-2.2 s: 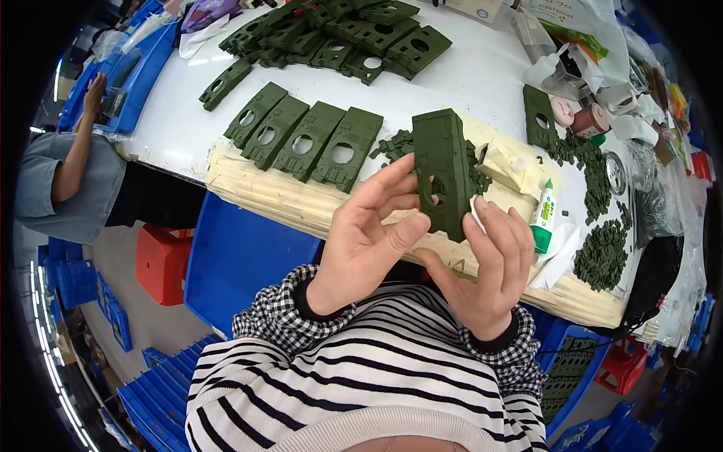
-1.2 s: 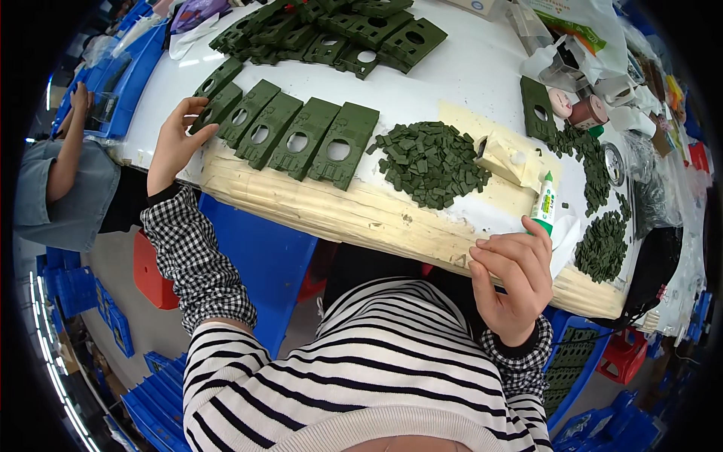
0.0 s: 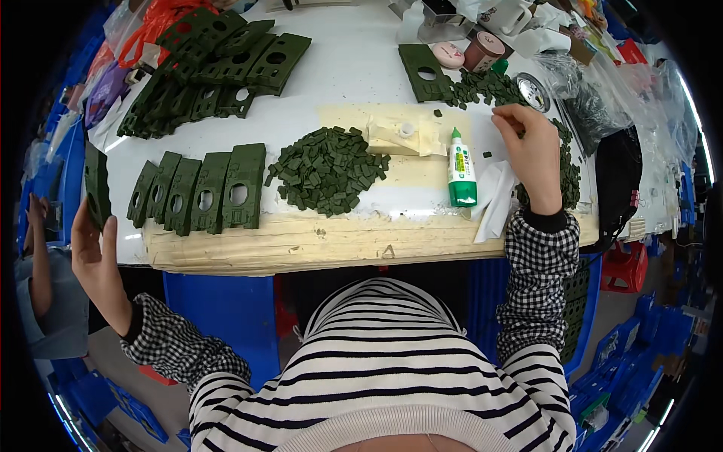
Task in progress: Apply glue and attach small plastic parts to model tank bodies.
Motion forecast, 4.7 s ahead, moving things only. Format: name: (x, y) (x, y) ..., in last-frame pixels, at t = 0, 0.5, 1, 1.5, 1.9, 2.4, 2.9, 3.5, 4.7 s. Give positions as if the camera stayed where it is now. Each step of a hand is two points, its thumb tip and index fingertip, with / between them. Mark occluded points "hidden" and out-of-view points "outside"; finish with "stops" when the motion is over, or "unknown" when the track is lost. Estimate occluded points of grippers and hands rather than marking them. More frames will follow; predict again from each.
green model tank body: (97, 184) (365, 206) (390, 217) (390, 222) (390, 224) (395, 228) (395, 229) (394, 228) (323, 199)
small round green plastic hatch: hidden hidden (453, 192) (442, 202) (438, 205) (424, 201) (421, 202) (421, 202) hidden
left hand: (108, 219)/(89, 197) (342, 245)/(331, 186) (370, 252)/(366, 195) (371, 253)/(368, 202) (374, 253)/(371, 201) (376, 254)/(378, 206) (377, 261)/(373, 211) (380, 261)/(376, 213) (317, 237)/(276, 192)
right hand: (499, 120)/(501, 114) (486, 95)/(490, 93) (462, 194)/(451, 178) (448, 209)/(442, 191) (445, 210)/(440, 194) (428, 211)/(428, 205) (425, 213)/(426, 208) (424, 210)/(429, 208) (421, 209)/(430, 201)

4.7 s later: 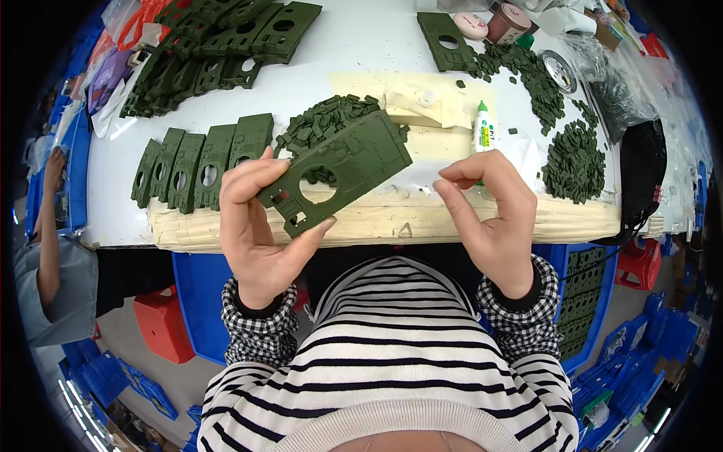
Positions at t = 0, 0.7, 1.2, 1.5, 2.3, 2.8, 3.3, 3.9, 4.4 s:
green model tank body: (336, 173) (381, 207) (381, 212) (377, 214) (306, 215) (306, 221) (299, 218) (303, 216) (394, 229)
small flat green plastic part: hidden hidden hidden hidden hidden hidden (383, 149) (411, 170) (429, 216)
left hand: (328, 215)/(282, 165) (368, 241)/(339, 191) (370, 251)/(339, 197) (362, 252)/(338, 195) (292, 259)/(254, 198) (292, 265)/(256, 204) (285, 260)/(250, 201) (290, 259)/(254, 199) (375, 269)/(357, 187)
right hand: (443, 187)/(453, 178) (415, 187)/(435, 166) (417, 191)/(437, 169) (414, 197)/(432, 178) (397, 164)/(403, 156) (386, 159)/(390, 149) (391, 153)/(402, 149) (420, 175)/(419, 164) (440, 226)/(444, 213)

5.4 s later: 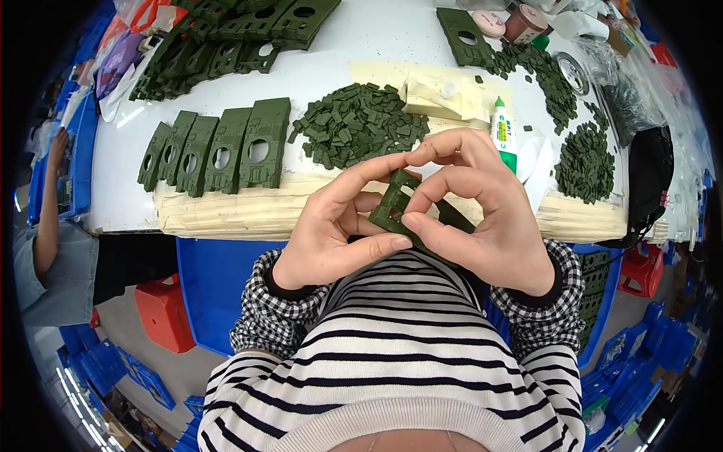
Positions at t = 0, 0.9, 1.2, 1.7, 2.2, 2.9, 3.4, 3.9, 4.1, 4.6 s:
green model tank body: (420, 217) (418, 218) (418, 218) (426, 224) (378, 230) (373, 213) (380, 198) (390, 200) (391, 211) (396, 207)
tiny green plastic grille piece: hidden hidden hidden hidden hidden hidden hidden (564, 173) (532, 186) (476, 208)
left hand: (406, 242)/(398, 151) (407, 239)/(403, 154) (407, 238)/(404, 155) (398, 241)/(392, 149) (327, 172)/(381, 152) (310, 152)/(404, 158) (304, 145)/(400, 144) (303, 249)/(411, 147) (376, 320)/(414, 150) (376, 244)/(418, 165)
right hand: (419, 223)/(425, 214) (414, 219)/(421, 207) (413, 218)/(426, 207) (468, 197)/(480, 188) (575, 175)/(578, 172) (552, 174)/(558, 169) (590, 164)/(592, 151) (574, 178)/(575, 166) (539, 187)/(548, 177) (483, 213)/(481, 199)

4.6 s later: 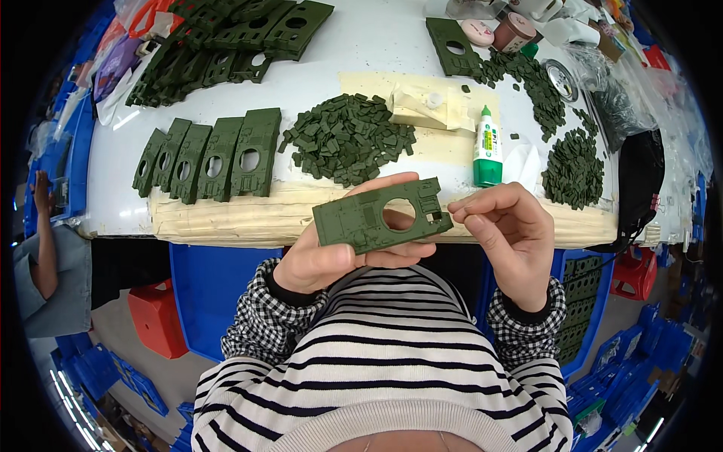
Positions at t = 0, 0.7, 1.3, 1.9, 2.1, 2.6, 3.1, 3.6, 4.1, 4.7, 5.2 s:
green model tank body: (382, 215) (376, 222) (381, 207) (384, 206) (383, 203) (390, 207) (397, 203) (392, 204) (389, 209) (386, 202) (401, 197)
tiny green plastic grille piece: (461, 216) (450, 221) (448, 224) (454, 226) (454, 224) (449, 230) (443, 229) (437, 228) (434, 233) hidden hidden
left hand: (360, 251)/(404, 174) (392, 260)/(396, 180) (398, 241)/(405, 170) (394, 237)/(392, 165) (395, 234)/(393, 159) (401, 236)/(402, 167) (408, 235)/(408, 165) (403, 234)/(406, 168) (403, 241)/(403, 174) (399, 233)/(394, 158) (412, 232)/(408, 153)
right hand: (468, 221)/(466, 206) (458, 230)/(452, 214) (459, 229)/(455, 217) (468, 237)/(472, 230) (468, 237)/(472, 230) (462, 238)/(465, 232) (455, 238)/(458, 231) (448, 234)/(458, 228) (447, 240)/(458, 233) (449, 251)/(444, 221) (457, 245)/(462, 220)

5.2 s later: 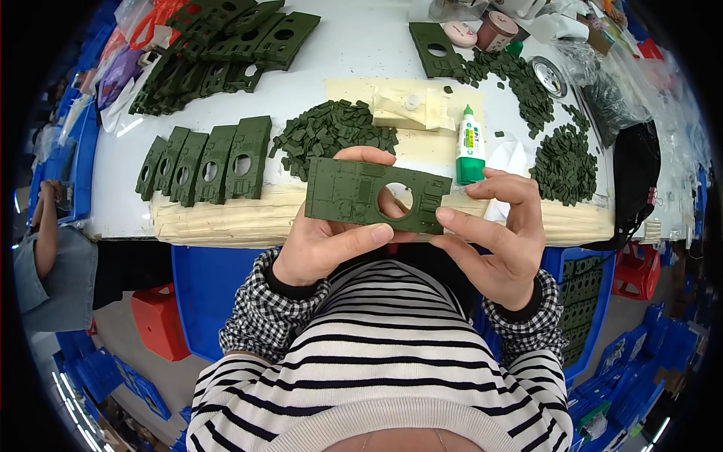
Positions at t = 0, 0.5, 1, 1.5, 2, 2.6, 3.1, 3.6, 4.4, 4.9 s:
green model tank body: (150, 167) (150, 167) (150, 167) (150, 167) (150, 167) (150, 167) (156, 165) (155, 160) (146, 285) (237, 212)
green model tank body: (378, 195) (406, 200) (441, 175) (373, 169) (193, 173) (138, 165) (148, 157) (146, 155) (137, 288) hidden
green model tank body: (172, 160) (172, 160) (172, 160) (172, 160) (172, 160) (172, 160) (172, 160) (175, 164) (158, 282) (252, 209)
left hand: (389, 228)/(386, 154) (418, 237)/(418, 157) (416, 196)/(401, 143) (400, 214)/(366, 153) (218, 207)/(180, 171) (144, 180)/(132, 172) (148, 166)/(146, 168) (172, 174)/(153, 176) (159, 290)/(155, 301) (259, 212)/(245, 213)
right hand: (437, 241)/(436, 215) (450, 258)/(475, 208) (452, 230)/(495, 186) (389, 251)/(400, 206) (404, 236)/(400, 205) (424, 204)/(414, 186) (422, 199)/(412, 181) unknown

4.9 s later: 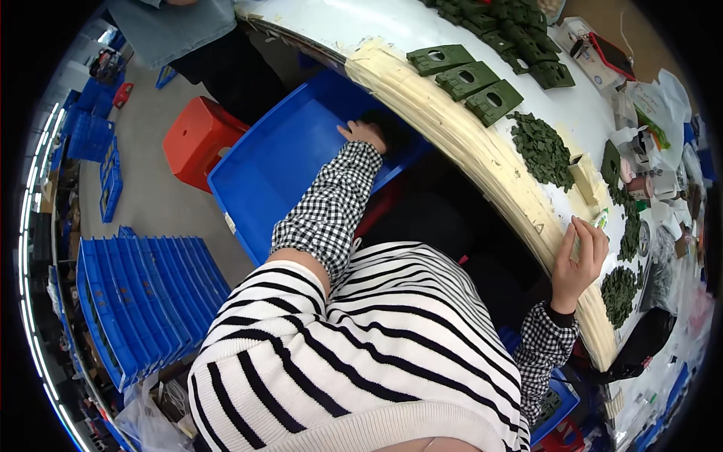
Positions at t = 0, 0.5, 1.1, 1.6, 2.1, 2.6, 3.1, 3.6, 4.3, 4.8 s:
bunch of three green tank bodies: (468, 79) (468, 79) (466, 79) (466, 79) (274, 122) hidden hidden hidden hidden hidden
left hand: (387, 141)/(372, 131) (393, 147)/(379, 130) (468, 91)/(445, 76) (463, 94)/(437, 79) (282, 129)/(263, 128) (352, 127)/(345, 106) (309, 20)/(296, 14) (530, 27)/(537, 13) (548, 45)/(548, 24) (616, 75)/(613, 54)
right hand: (573, 229)/(577, 221) (566, 233)/(573, 225) (562, 234)/(571, 226) (565, 234)/(573, 226) (570, 236)/(574, 228) (569, 236)/(574, 229) (563, 244)/(571, 237) (561, 242)/(570, 237) (596, 254)/(605, 247) (584, 251)/(594, 246)

